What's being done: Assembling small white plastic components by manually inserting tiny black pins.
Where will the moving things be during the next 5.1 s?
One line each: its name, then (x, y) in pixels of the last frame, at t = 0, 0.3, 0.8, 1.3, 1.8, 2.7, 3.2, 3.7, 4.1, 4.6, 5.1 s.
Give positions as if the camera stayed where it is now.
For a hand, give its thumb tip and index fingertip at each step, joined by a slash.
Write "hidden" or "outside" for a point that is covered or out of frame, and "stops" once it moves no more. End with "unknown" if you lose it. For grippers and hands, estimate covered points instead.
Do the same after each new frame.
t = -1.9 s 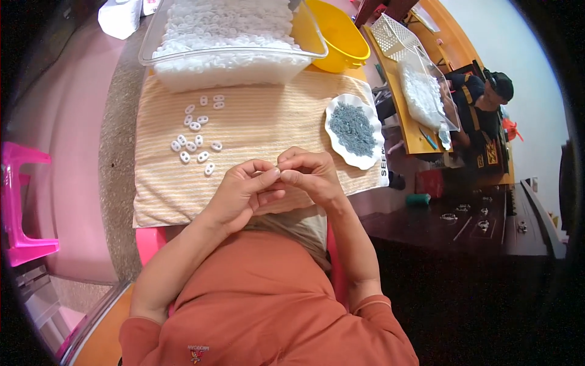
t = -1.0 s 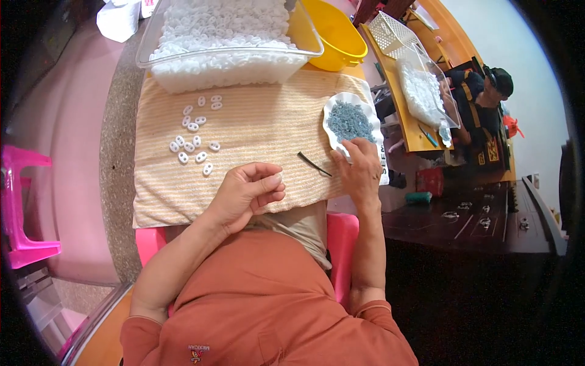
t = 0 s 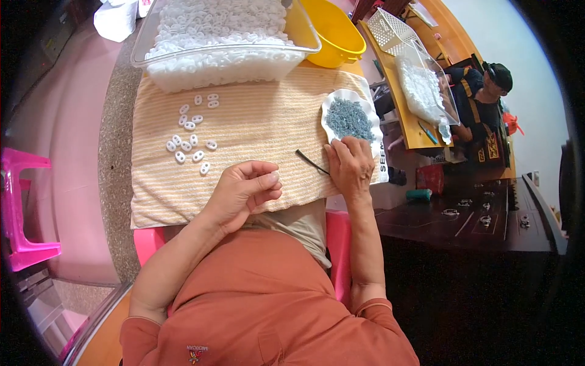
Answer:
right hand: (330, 147)/(335, 143) (332, 146)/(335, 143) (335, 147)/(337, 145) (343, 147)/(345, 145) (350, 145)/(352, 141) (287, 175)/(288, 175) (288, 178)/(285, 176) (290, 175)/(286, 175) (291, 176)/(287, 177) (289, 177)/(286, 178) (287, 180)/(287, 182)

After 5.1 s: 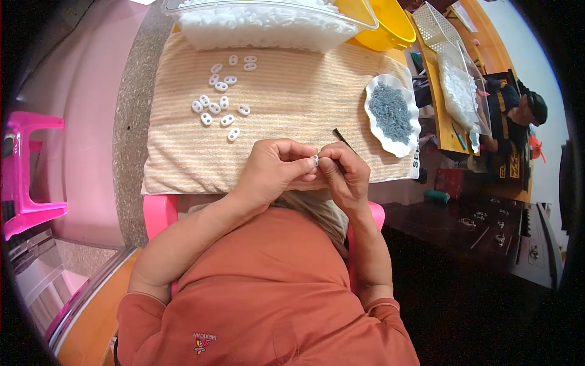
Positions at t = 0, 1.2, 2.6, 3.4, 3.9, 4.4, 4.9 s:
small white plastic insert: (315, 160) (316, 161) (334, 190) (329, 173) (310, 140) stops
white oval two-hole shell: (244, 109) (244, 109) (242, 109) (288, 124) (316, 135) (320, 140) (322, 139)
left hand: (312, 161)/(315, 155) (314, 161)/(316, 155) (323, 191)/(337, 184) (320, 175)/(326, 168) (301, 141)/(305, 134) stops
right hand: (322, 159)/(322, 162) (322, 160)/(319, 159) (255, 116)/(252, 104) (295, 161)/(290, 131) (317, 142)/(313, 128) (321, 147)/(316, 129) (323, 146)/(318, 129)

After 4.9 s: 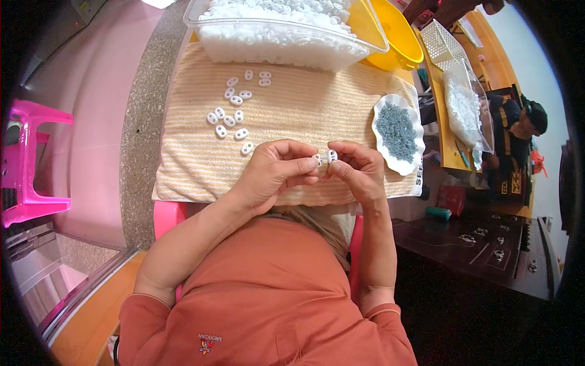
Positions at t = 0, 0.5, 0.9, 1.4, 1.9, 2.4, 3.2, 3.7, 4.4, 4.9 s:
small white plastic insert: (317, 160) (318, 162) (320, 162) (320, 162) (319, 162) (319, 163) (320, 165) (319, 169) (419, 47) hidden
white oval two-hole shell: (332, 156) (332, 158) (327, 161) (326, 162) (325, 161) (324, 162) (325, 163) (322, 168) (419, 46) hidden
left hand: (312, 160)/(313, 154) (313, 161)/(315, 155) (315, 162)/(316, 157) (315, 162)/(317, 157) (315, 162)/(318, 157) (314, 163)/(318, 158) (314, 163)/(310, 162) (316, 168)/(312, 168) (322, 170)/(320, 169) (336, 198)/(336, 191)
right hand: (332, 163)/(327, 147) (332, 165)/(327, 148) (329, 168)/(323, 152) (326, 170)/(322, 150) (327, 167)/(321, 150) (327, 168)/(320, 155) (327, 173)/(320, 156) (321, 179)/(316, 161) (419, 54)/(420, 49) (269, 134)/(263, 124)

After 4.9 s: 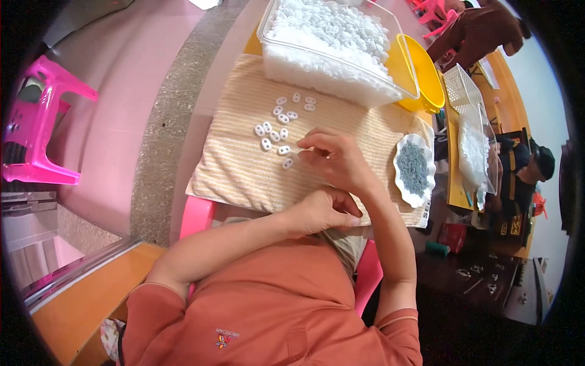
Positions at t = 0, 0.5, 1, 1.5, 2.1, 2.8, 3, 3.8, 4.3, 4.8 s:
white oval two-hole shell: (292, 115) (293, 116) (297, 133) (299, 136) (299, 136) hidden hidden hidden hidden hidden
handful of white plastic pieces: hidden hidden hidden hidden hidden hidden hidden hidden (299, 45) (324, 36)
left hand: (356, 219)/(356, 213) (358, 221)/(358, 217) (359, 218)/(358, 216) (357, 213)/(355, 210) (357, 211)/(355, 209) (354, 211)/(355, 207) (357, 209)/(357, 205) stops
right hand: (310, 155)/(306, 145) (301, 128)/(295, 116) (306, 130)/(304, 122) (315, 118)/(317, 105) (313, 125)/(312, 113) (290, 120)/(283, 104) (280, 129)/(279, 118) (294, 62)/(283, 42) (299, 56)/(293, 46) (321, 48)/(317, 39)

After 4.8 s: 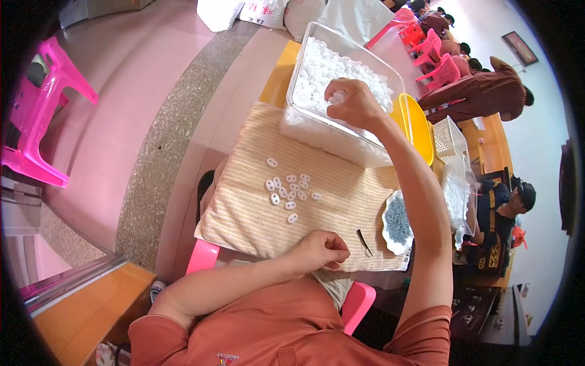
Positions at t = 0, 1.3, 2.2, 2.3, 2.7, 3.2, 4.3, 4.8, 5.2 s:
handful of white plastic pieces: (337, 98) (330, 69) (376, 79) (381, 80) (354, 157) (317, 183) (325, 193) stops
left hand: (348, 254)/(346, 254) (347, 251)/(345, 253) (347, 248)/(345, 247) (348, 246)/(344, 246) (347, 243)/(343, 243) (345, 240)/(342, 240) (342, 244)/(340, 241) (342, 248)/(341, 244) (344, 250)/(342, 247)
right hand: (333, 110)/(331, 99) (328, 81)/(326, 65) (364, 85)/(364, 79) (368, 85)/(367, 79) (341, 158)/(341, 149) (315, 183)/(314, 171) (344, 223)/(346, 213) (348, 208)/(347, 201) (335, 211)/(335, 199)

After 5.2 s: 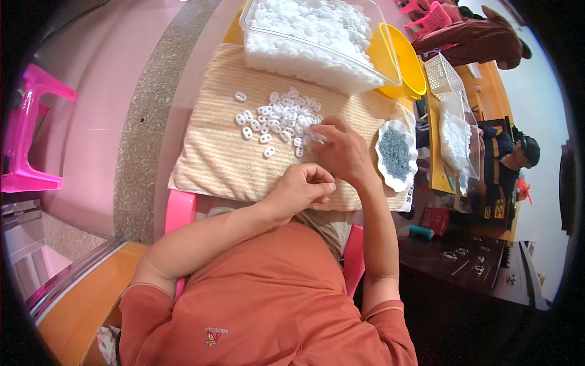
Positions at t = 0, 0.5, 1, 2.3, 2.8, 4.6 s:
small white plastic insert: hidden hidden hidden hidden (321, 144) (328, 173)
left hand: (334, 186)/(332, 182) (334, 186)/(332, 183) (334, 185)/(334, 183) (333, 187)/(333, 184) (330, 177)/(328, 175) (327, 174)/(329, 169)
right hand: (319, 144)/(318, 131) (320, 142)/(319, 132) (316, 138)/(315, 130) (311, 143)/(312, 138) (322, 150)/(327, 147) (362, 184)/(366, 174)

